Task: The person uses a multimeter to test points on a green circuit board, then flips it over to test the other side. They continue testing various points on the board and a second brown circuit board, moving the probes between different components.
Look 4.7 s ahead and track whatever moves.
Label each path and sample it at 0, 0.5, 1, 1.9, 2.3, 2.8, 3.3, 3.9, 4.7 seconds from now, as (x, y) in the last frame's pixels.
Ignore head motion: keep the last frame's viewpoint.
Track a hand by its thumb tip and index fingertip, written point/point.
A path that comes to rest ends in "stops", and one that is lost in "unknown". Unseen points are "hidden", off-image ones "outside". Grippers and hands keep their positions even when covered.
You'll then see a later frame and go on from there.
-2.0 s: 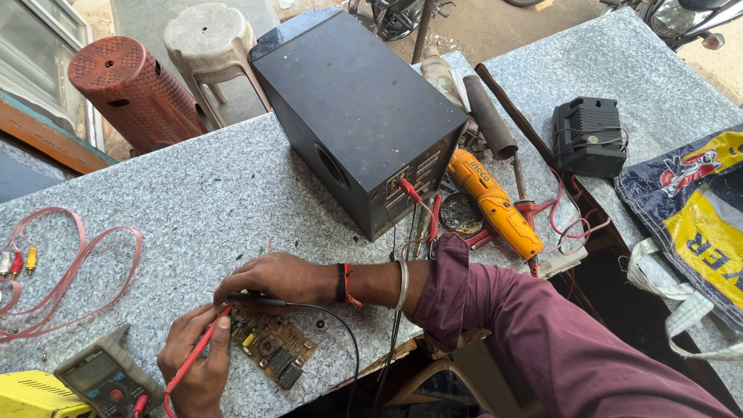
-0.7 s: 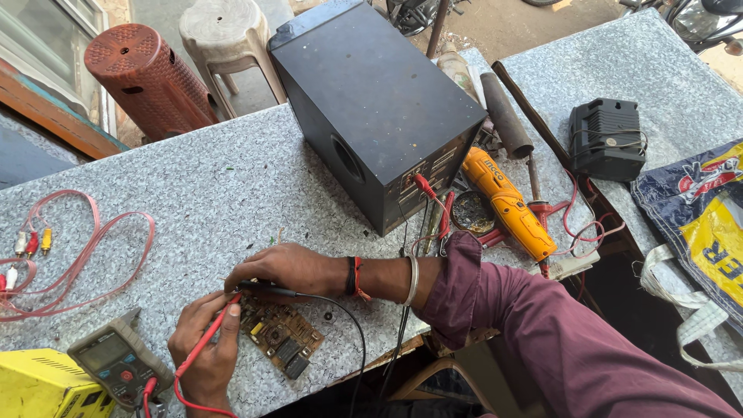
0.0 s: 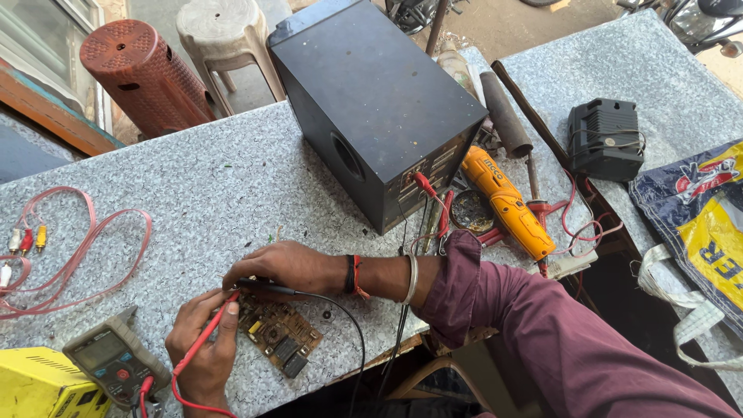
red multimeter probe: (206, 333) (205, 335) (202, 337) (200, 338) (201, 338) (202, 338) (193, 322) (185, 323) (203, 318)
black multimeter probe: (266, 287) (266, 288) (264, 290) (263, 293) (262, 292) (262, 291) (283, 228) (272, 216) (263, 218)
left hand: (233, 303)/(226, 292) (233, 303)/(226, 291) (231, 302)/(222, 293) (229, 302)/(221, 298) (230, 302)/(220, 295) (232, 305)/(221, 293) (205, 296)/(190, 290) (208, 290)/(203, 282) (236, 293)/(229, 285)
right hand: (246, 294)/(224, 283) (246, 297)/(226, 284) (244, 295)/(223, 286) (244, 300)/(225, 290) (245, 295)/(222, 286) (242, 294)/(222, 283) (253, 236)/(242, 233) (247, 240)/(248, 243) (247, 248)/(253, 250)

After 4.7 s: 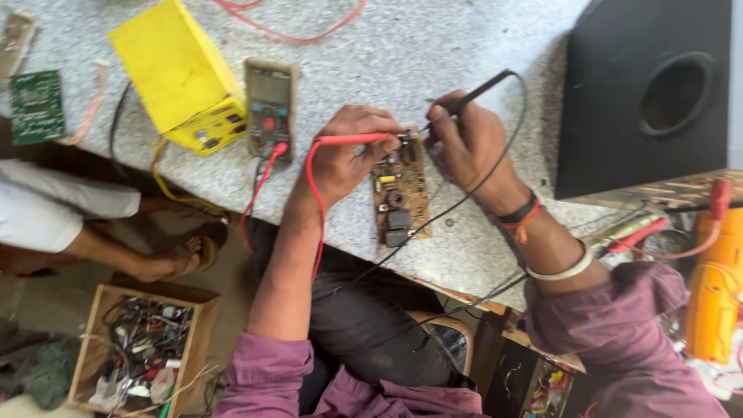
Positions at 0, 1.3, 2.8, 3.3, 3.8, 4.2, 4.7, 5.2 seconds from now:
red multimeter probe: (358, 138) (370, 142) (378, 140) (384, 138) (392, 130) (395, 140) (365, 96) (374, 102)
black multimeter probe: (474, 93) (433, 158) (435, 171) (438, 166) (446, 156) (452, 142) (484, 107) (483, 120)
left hand: (399, 141)/(399, 129) (400, 140)/(406, 85) unknown
right hand: (437, 108)/(433, 115) (412, 148)/(410, 111) (398, 152)/(404, 135) (403, 155)/(408, 134) (412, 136)/(411, 122) (412, 135)/(419, 111) (464, 80)/(429, 98) (439, 127)/(433, 129)

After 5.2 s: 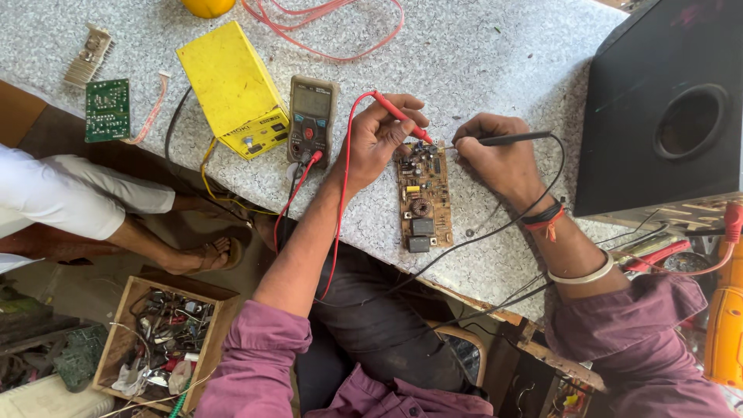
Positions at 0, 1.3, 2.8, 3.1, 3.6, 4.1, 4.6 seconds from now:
red multimeter probe: (403, 118) (387, 111) (350, 133) (353, 136) (358, 153) (362, 163) (359, 166)
black multimeter probe: (506, 138) (498, 156) (450, 172) (453, 170) (448, 179) (450, 182) (450, 186)
left hand: (411, 124)/(418, 109) (395, 114)/(397, 92) (366, 136)/(369, 125) (368, 137)/(372, 128) (390, 159)/(389, 139) (394, 166)/(396, 146) (389, 168)/(392, 148)
right hand: (464, 143)/(457, 145) (445, 161)/(458, 137) (422, 153)/(423, 137) (425, 147)/(423, 135) (424, 158)/(419, 145) (425, 161)/(421, 147) (420, 165)/(415, 152)

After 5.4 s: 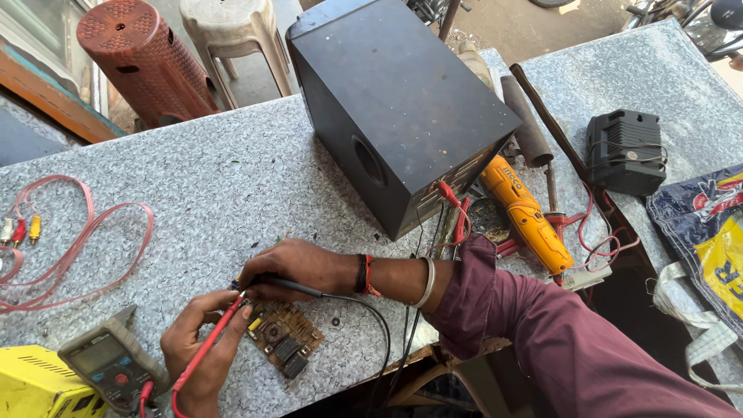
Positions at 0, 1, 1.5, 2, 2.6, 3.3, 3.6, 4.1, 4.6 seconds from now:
red multimeter probe: (209, 341) (211, 345) (204, 348) (202, 349) (203, 350) (207, 347) (211, 341) (217, 324) (217, 323)
black multimeter probe: (287, 284) (288, 285) (289, 289) (290, 296) (292, 299) (292, 297) (293, 288) (294, 277) (296, 281)
left hand: (247, 308)/(233, 292) (247, 305)/(233, 294) (242, 306)/(231, 302) (241, 308)/(228, 306) (246, 309)/(230, 309) (244, 308)/(228, 304) (249, 304)/(231, 302) stops
right hand: (251, 296)/(244, 287) (252, 297)/(244, 287) (254, 301)/(241, 293) (254, 310)/(237, 295) (256, 313)/(235, 299) (253, 308)/(232, 295) (261, 297)/(238, 289) (258, 286)/(241, 278) (262, 285)/(238, 278)

